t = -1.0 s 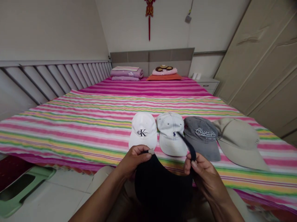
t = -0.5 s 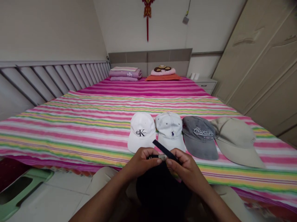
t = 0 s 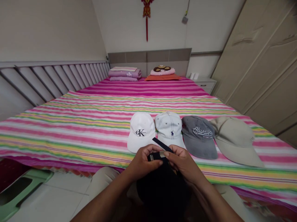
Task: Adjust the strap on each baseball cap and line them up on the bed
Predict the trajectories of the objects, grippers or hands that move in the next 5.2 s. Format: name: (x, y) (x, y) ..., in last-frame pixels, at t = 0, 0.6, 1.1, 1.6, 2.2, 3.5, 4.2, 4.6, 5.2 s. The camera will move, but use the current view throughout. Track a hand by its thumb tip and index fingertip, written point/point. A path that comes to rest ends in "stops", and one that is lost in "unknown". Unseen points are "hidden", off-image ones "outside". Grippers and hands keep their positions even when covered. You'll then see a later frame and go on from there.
black baseball cap: (163, 185) (161, 185) (162, 186) (162, 188) (162, 190) (161, 191) stops
left hand: (162, 162)/(162, 153) (159, 153)/(159, 151) (154, 150)/(156, 149) (156, 153)/(157, 151) (160, 160)/(159, 156) (157, 157)/(158, 156) (155, 159)/(156, 156) (156, 160)/(157, 157) (157, 160)/(157, 158)
right hand: (164, 150)/(168, 157) (165, 149)/(164, 159) (167, 153)/(171, 162) (165, 155)/(169, 163) (164, 159)/(166, 162) (163, 158)/(167, 166) (166, 154)/(165, 168) (162, 160)/(165, 167) (161, 159)/(166, 166)

